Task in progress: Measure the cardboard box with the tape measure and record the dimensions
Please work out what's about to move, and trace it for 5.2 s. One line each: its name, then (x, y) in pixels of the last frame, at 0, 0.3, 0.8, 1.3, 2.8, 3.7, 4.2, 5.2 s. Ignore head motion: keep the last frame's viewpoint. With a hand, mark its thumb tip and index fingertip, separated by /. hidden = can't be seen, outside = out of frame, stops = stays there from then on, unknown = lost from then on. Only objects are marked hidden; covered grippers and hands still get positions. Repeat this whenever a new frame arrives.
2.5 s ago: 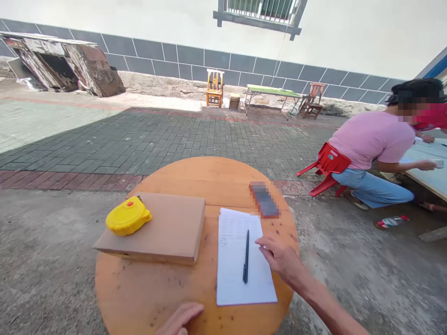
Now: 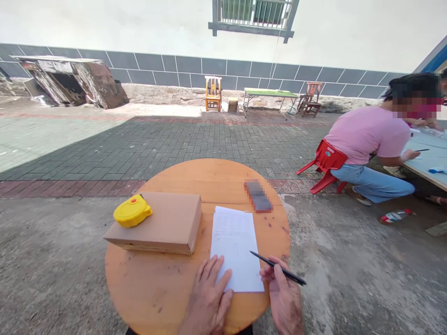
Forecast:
black pen: (277, 267) (277, 271) (278, 272) (280, 275) (214, 237) stops
yellow tape measure: (132, 211) (132, 211) (132, 211) (132, 211) (132, 211) (224, 250) (225, 244) (213, 224)
brown cardboard box: (157, 222) (157, 222) (157, 222) (157, 222) (157, 222) (171, 261) (167, 241) (156, 247)
left hand: (226, 289)/(232, 273) (226, 289)/(231, 275) (224, 288)/(229, 276) (222, 285)/(230, 275) (92, 235)/(90, 218) (110, 291)/(113, 266) (109, 284)/(102, 266) (40, 297)/(29, 322)
right hand: (276, 264)/(270, 260) (272, 266)/(270, 264) (274, 266)/(269, 262) (272, 266)/(265, 262) (181, 215)/(180, 205) (223, 246)/(221, 233) (232, 243)/(221, 232) unknown

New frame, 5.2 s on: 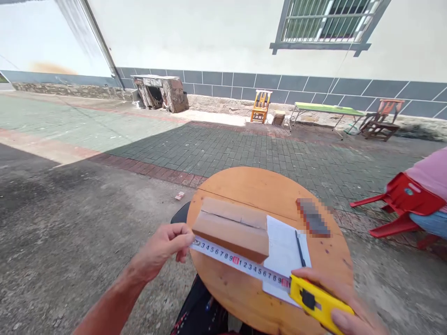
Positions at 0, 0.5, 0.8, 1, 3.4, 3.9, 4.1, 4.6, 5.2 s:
yellow tape measure: (290, 230) (288, 219) (288, 222) (289, 221) hidden hidden hidden (233, 249) (233, 257)
brown cardboard box: (232, 230) (232, 230) (232, 230) (232, 230) (232, 230) (236, 204) (234, 208) stops
left hand: (198, 237)/(188, 249) (205, 201)/(198, 209) (209, 201)/(201, 207) (210, 200)/(201, 206) (240, 205)/(240, 202) (243, 191)/(242, 190) (247, 190)/(246, 184) (219, 201)/(224, 200) (218, 201)/(224, 201)

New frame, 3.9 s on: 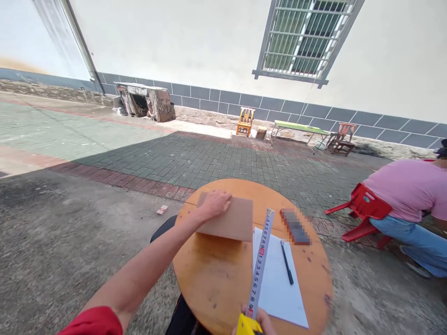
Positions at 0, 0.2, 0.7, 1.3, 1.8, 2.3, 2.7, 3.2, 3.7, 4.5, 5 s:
black pen: (287, 262) (287, 262) (287, 262) (287, 262) (287, 262) (287, 262) (287, 262) (287, 262) (287, 262) (343, 297) (336, 299)
yellow tape measure: hidden hidden (223, 267) (223, 275) (227, 291) outside (245, 281) (223, 212) (214, 210) stops
brown cardboard box: (225, 218) (222, 223) (225, 224) (223, 224) (223, 224) (223, 224) (223, 224) (223, 224) (211, 220) stops
left hand: (231, 204)/(231, 204) (235, 203)/(234, 197) (208, 215)/(213, 215) (206, 216)/(212, 215) (207, 213)/(212, 209) (215, 230)/(218, 230) (200, 281)/(209, 267) (187, 291)/(194, 278) (195, 233)/(182, 218) outside/(278, 315) (268, 328)/(275, 316)

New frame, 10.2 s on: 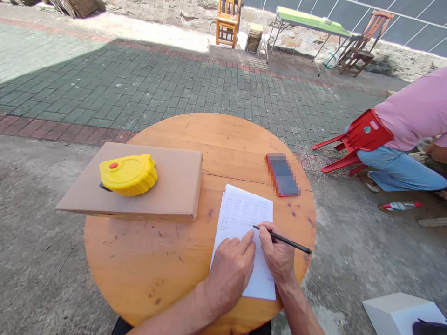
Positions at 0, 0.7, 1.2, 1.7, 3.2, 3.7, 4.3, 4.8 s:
black pen: (281, 239) (281, 240) (284, 240) (285, 238) (285, 240) (298, 243) (267, 242) (266, 243)
left hand: (248, 252)/(254, 248) (249, 251)/(254, 248) (247, 253)/(255, 247) (248, 252)/(254, 248) (246, 253)/(255, 249) (246, 254)/(254, 250) (242, 273)/(254, 255) (217, 299)/(224, 277)
right hand: (263, 227)/(258, 229) (263, 228)/(258, 231) (266, 227)/(260, 230) (266, 227)/(260, 231) (267, 228)/(261, 230) (276, 224)/(272, 222) (276, 230)/(260, 215) (269, 265)/(270, 244)

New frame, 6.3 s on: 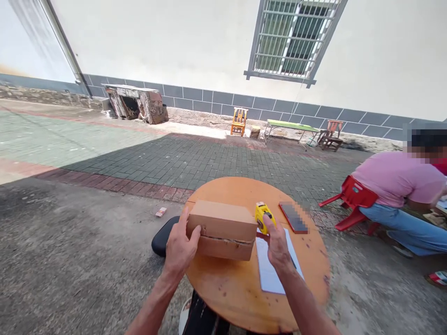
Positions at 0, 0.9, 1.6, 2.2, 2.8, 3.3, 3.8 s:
yellow tape measure: (264, 219) (269, 269) (284, 233) (275, 205) (277, 207) (279, 207) (256, 290)
left hand: (197, 225)/(188, 209) (250, 264)/(247, 256) (197, 206)/(190, 219) (199, 202)/(196, 204) (201, 201)/(197, 208) (204, 199)/(199, 208) (219, 187)/(215, 191)
right hand: (263, 215)/(260, 211) (275, 282)/(259, 258) (281, 237)/(276, 230) (271, 208)/(278, 211) (274, 209)/(279, 212) (275, 208)/(280, 212) (259, 285)/(244, 275)

